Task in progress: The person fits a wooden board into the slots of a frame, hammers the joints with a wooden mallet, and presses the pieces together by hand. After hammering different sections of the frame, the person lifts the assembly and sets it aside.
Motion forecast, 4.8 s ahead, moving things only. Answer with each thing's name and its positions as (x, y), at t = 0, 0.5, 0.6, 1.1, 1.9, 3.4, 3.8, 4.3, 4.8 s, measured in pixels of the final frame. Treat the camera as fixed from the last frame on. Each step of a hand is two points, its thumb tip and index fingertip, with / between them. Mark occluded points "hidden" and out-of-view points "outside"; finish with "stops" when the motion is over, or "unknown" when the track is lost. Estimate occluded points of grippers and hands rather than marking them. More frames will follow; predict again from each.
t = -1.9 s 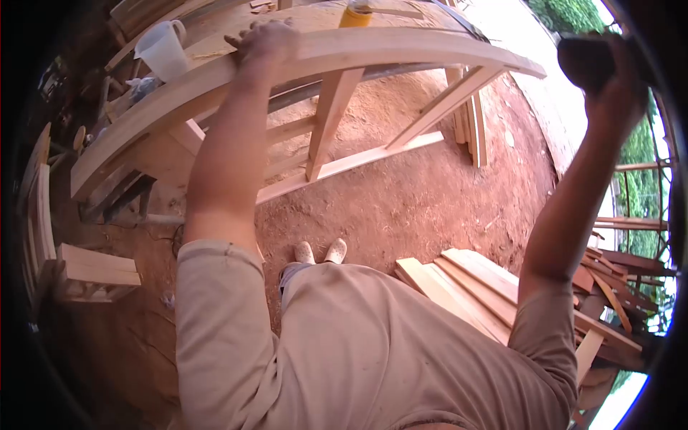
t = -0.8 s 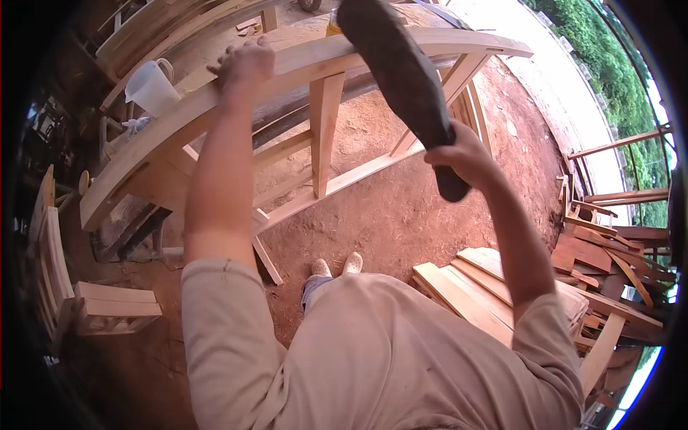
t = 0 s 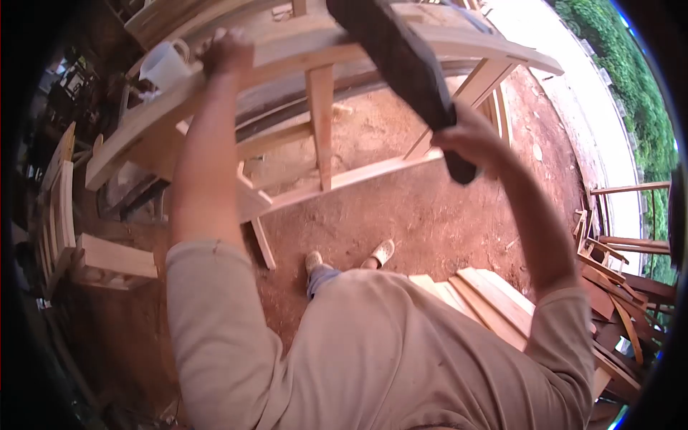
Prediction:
dark wooden mallet: (409, 70) (642, 190) (656, 184) (535, 86) (547, 120) (391, 44) outside outside (379, 184)
light wooden frame with three crosspieces: (317, 49) (323, 45) (335, 46) (305, 49) (314, 52) stops
left hand: (239, 33)/(233, 35) (321, 13)/(290, 15) (361, 10)/(326, 8) (330, 13)/(299, 9) (428, 270)/(422, 270) (377, 309)/(382, 310) (405, 315)/(404, 314) (414, 311)/(415, 315) (411, 309)/(408, 313)
right hand: (440, 135)/(442, 115) (609, 234)/(613, 205) (642, 189)/(645, 171) (545, 112)/(545, 102) (560, 160)/(552, 155) (440, 70)/(438, 71) (521, 24)/outside outside (428, 161)/(420, 179)

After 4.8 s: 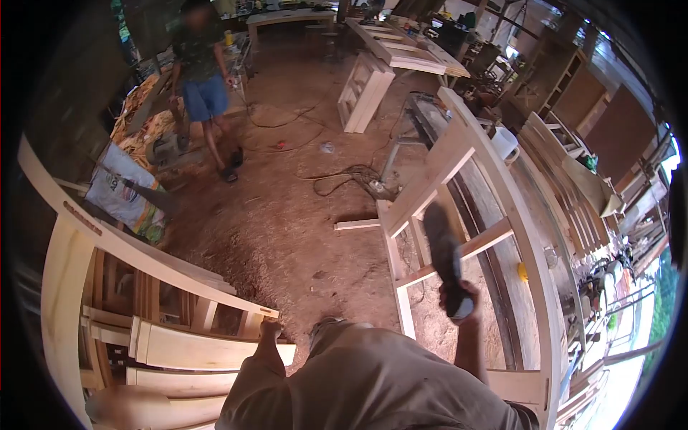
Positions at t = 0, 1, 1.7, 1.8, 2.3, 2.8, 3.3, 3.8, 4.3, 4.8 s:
dark wooden mallet: (444, 253) (454, 416) outside (519, 425) (544, 390) stops
light wooden frame with three crosspieces: (520, 220) (520, 220) (520, 220) (520, 220) (520, 220) (515, 228) (485, 222) (448, 251) (422, 258) (408, 255)
left hand: (280, 322)/(275, 319) (358, 261)/(352, 260) (409, 329)/(401, 325) (426, 328)/(416, 321) (367, 347)/(362, 347) (553, 315)/(544, 317) (534, 341)/(533, 337) (477, 376)/(484, 375) (438, 390)/(453, 385) (421, 394)/(440, 389)
right hand: (465, 279)/(450, 279) outside/(466, 425) outside outside (511, 418)/(518, 415) (526, 406)/(526, 400) unknown

